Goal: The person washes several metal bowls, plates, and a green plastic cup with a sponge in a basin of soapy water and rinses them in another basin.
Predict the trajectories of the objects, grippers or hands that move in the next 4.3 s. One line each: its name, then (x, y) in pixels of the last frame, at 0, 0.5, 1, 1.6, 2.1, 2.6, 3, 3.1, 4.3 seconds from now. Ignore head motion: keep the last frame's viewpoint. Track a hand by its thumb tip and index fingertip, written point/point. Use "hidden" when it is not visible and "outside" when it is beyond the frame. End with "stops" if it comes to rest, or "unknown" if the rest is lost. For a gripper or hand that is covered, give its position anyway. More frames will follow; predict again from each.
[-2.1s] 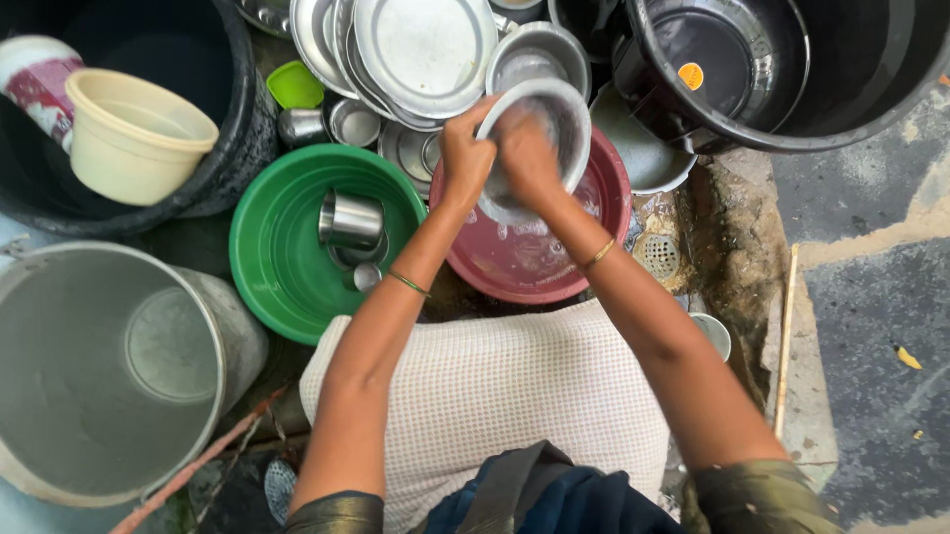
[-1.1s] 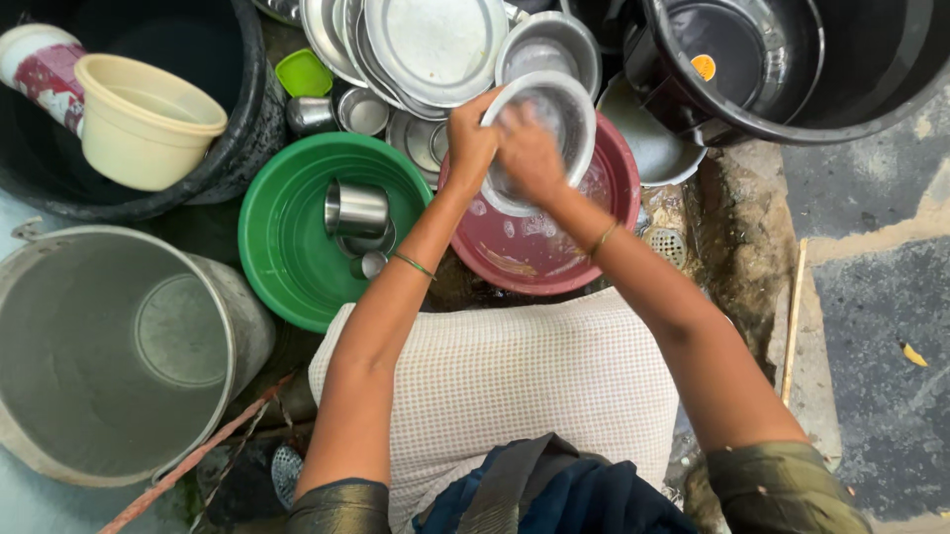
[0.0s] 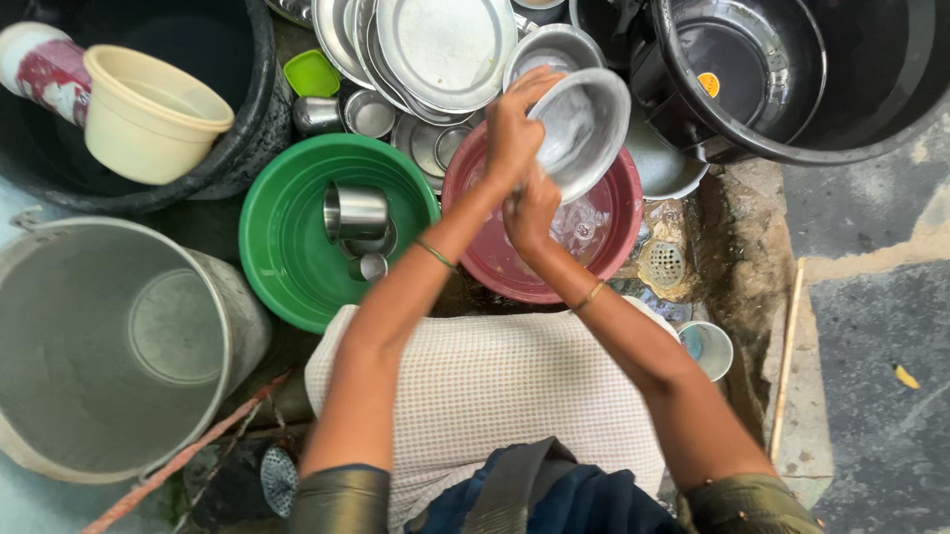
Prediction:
wide-rimmed aluminium bowl: (572, 136) (557, 144) (581, 157) (591, 148) (562, 169) (559, 160) (547, 163) (555, 152) (557, 172)
soapy green sponge: (508, 182) (542, 165) hidden hidden (529, 195) (505, 199) (521, 176) (535, 170) (524, 191)
left hand: (527, 120)/(561, 74) (514, 126)/(539, 86) (544, 135)/(582, 101) (540, 144)/(567, 99) (528, 145)/(553, 112) (533, 122)/(560, 96) (525, 130)/(553, 102) (511, 134)/(534, 98) (531, 146)/(559, 122)
right hand: (524, 182)/(525, 165) (533, 209)/(519, 194) (529, 188)/(538, 159) (536, 201)/(533, 186) (528, 218)/(520, 199) (498, 200)/(501, 168) (527, 207)/(517, 180) (530, 216)/(528, 182) (536, 222)/(507, 184)

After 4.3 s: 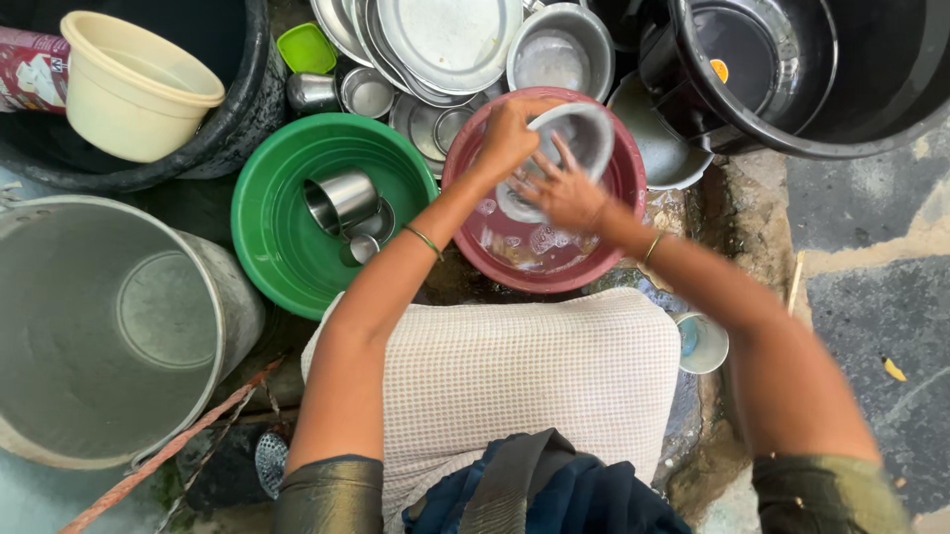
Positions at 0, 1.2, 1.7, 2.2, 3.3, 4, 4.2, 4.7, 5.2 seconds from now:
wide-rimmed aluminium bowl: (558, 159) (552, 163) (545, 157) (554, 144) (549, 172) (538, 154) (536, 152) (536, 149) (553, 107)
soapy green sponge: (524, 178) hidden (550, 138) hidden hidden hidden hidden hidden (523, 135)
left hand: (533, 132)/(562, 107) (526, 136)/(551, 110) (512, 129)/(540, 102) (520, 122)/(548, 90) (526, 147)/(542, 118) (500, 132)/(530, 100) (503, 131)/(530, 99) (523, 120)/(543, 99) (503, 95)/(535, 45)
right hand: (535, 209)/(507, 171) (525, 166)/(527, 145) (529, 171)/(532, 162) (506, 171)/(531, 135) (519, 166)/(520, 150) (508, 152)/(504, 130) (493, 170)/(492, 139) (518, 153)/(519, 129) (513, 165)/(502, 148)

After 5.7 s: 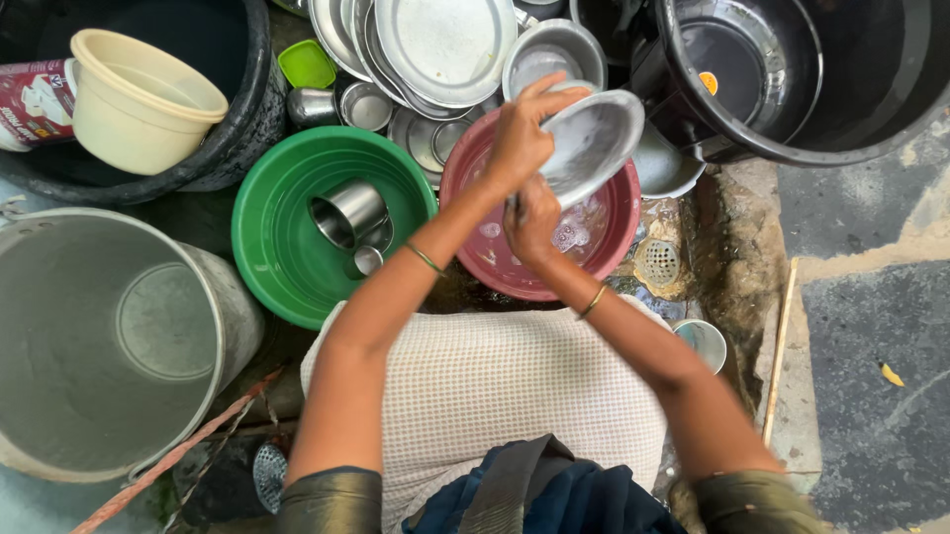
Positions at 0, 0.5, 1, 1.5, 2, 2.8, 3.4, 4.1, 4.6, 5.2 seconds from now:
wide-rimmed aluminium bowl: (583, 148) (560, 152) (564, 149) (533, 182) (550, 183) (547, 177) (529, 196) (523, 195) (529, 181) (311, 256)
soapy green sponge: (518, 161) (513, 180) (509, 198) hidden hidden (663, 238) (653, 246) (652, 248) (649, 239) (659, 240)
left hand: (537, 129)/(581, 92) (539, 123)/(570, 98) (531, 122)/(567, 92) (515, 115)/(525, 126) (552, 119)/(536, 131) (533, 169)/(527, 168) (532, 249)/(537, 230) (527, 234)/(532, 232) (506, 149)/(510, 147) (307, 209)/(303, 212)
right hand: (517, 192)/(512, 179) (494, 213)/(504, 166) (516, 188)/(513, 162) (554, 210)/(543, 184) (550, 131)/(549, 124) (645, 222)/(672, 228) (632, 226)/(651, 235) (631, 228)/(650, 240) (631, 218)/(652, 226) (635, 221)/(656, 232)

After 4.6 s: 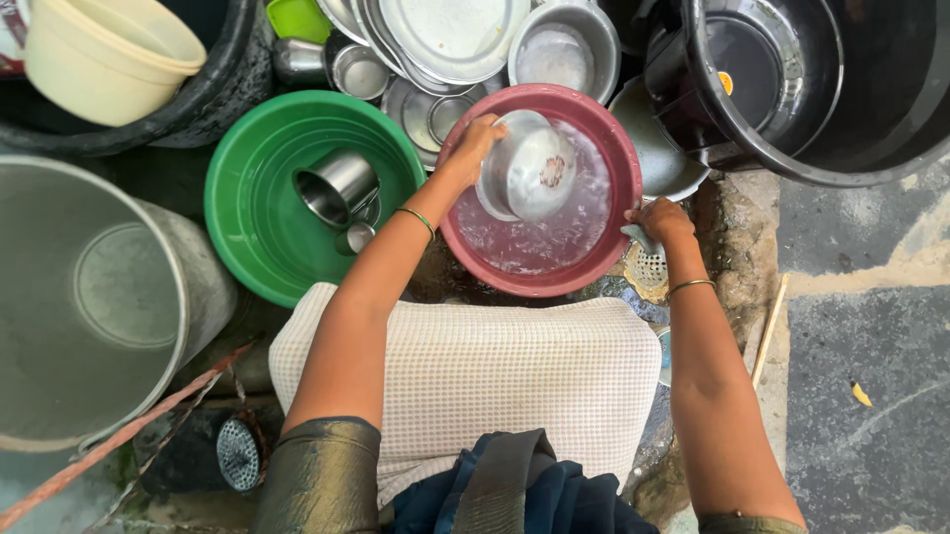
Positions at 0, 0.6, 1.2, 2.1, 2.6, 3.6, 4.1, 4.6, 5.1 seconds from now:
wide-rimmed aluminium bowl: (525, 166) (287, 225) (302, 215) stops
soapy green sponge: (640, 237) (650, 239) (652, 241) (665, 251) (670, 260) (662, 233) (530, 87) (531, 107) (527, 119)
small steel bowl: (359, 71) (359, 71) (359, 71) (359, 71) (376, 78) (389, 66) (431, 82) (475, 101) (524, 120)
left hand: (504, 131)/(508, 129) (287, 174)/(283, 178) (354, 254)/(349, 220) (331, 65)/(332, 72) (406, 105)/(401, 114) (356, 48)/(374, 44) (494, 42)/(530, 73) (509, 77)/(532, 104) (523, 92)/(520, 122)
right hand: (624, 215)/(643, 225) (628, 217)/(648, 231) (631, 219)/(651, 231) (640, 225)/(659, 234) (643, 232)/(659, 241) (645, 205)/(654, 207) (496, 112)/(509, 74) (500, 137)/(520, 93) (501, 151)/(537, 97)

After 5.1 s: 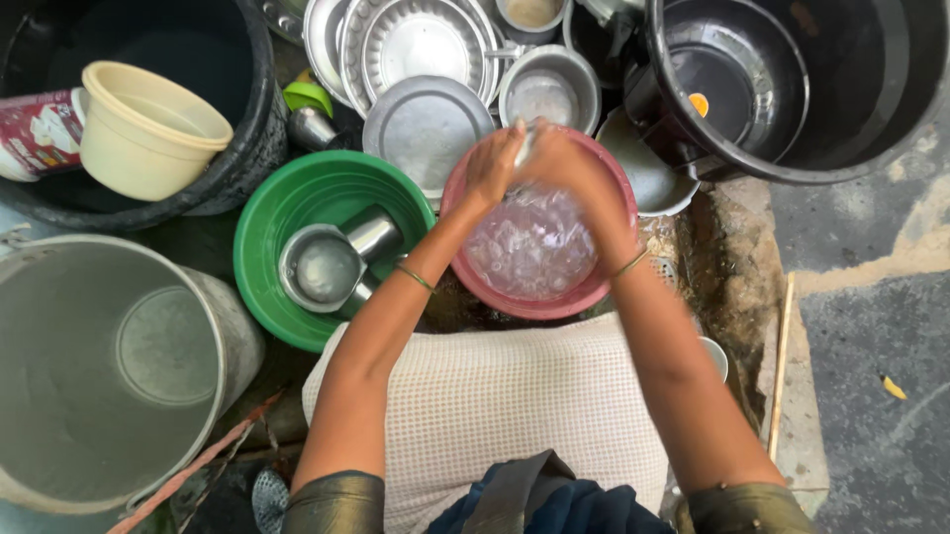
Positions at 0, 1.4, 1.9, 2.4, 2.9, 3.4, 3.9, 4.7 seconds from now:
soapy green sponge: (525, 148) hidden hidden (528, 153) (530, 162) (530, 184) (560, 165) (544, 161)
small steel bowl: (522, 150) (534, 154) (524, 185) (539, 155) (535, 157) (548, 151) (572, 150) (544, 160)
left hand: (520, 124)/(518, 152) (508, 125)/(510, 138) (525, 139)/(542, 147) (512, 115)/(537, 119) (518, 116)/(538, 119) (533, 117)/(550, 114) (556, 124)/(572, 118) (532, 132)/(549, 122)
right hand: (504, 179)/(533, 127) (574, 132)/(553, 135) (512, 198)/(512, 173) (521, 162)/(543, 142) (505, 187)/(513, 169) (504, 181)/(518, 181) (546, 162)/(548, 157) (519, 193)/(518, 166)

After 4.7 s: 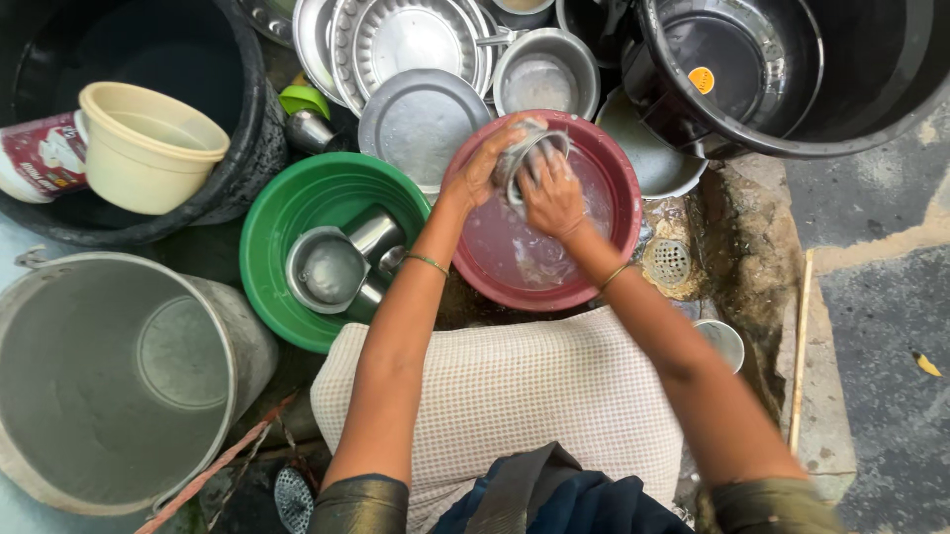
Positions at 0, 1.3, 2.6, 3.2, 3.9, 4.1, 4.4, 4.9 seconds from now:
soapy green sponge: (534, 160) (529, 188) (552, 163) (572, 126) (564, 115) (573, 121) (575, 117) (566, 112)
small steel bowl: (531, 160) (545, 156) (521, 188) (540, 159) (531, 147) (536, 149) (538, 146) (526, 148)
left hand: (518, 133)/(536, 121) (537, 142)/(555, 124) (521, 135)/(528, 163) (506, 100)/(523, 119) (464, 94)/(515, 114) (466, 102)/(514, 111) (481, 98)/(507, 104) (500, 96)/(507, 112)
right hand: (511, 194)/(508, 167) (496, 187)/(515, 174) (529, 156)/(517, 161) (555, 107)/(567, 131) (547, 108)/(558, 125) (529, 127)/(537, 134) (567, 104)/(565, 97) (529, 110)/(524, 118)

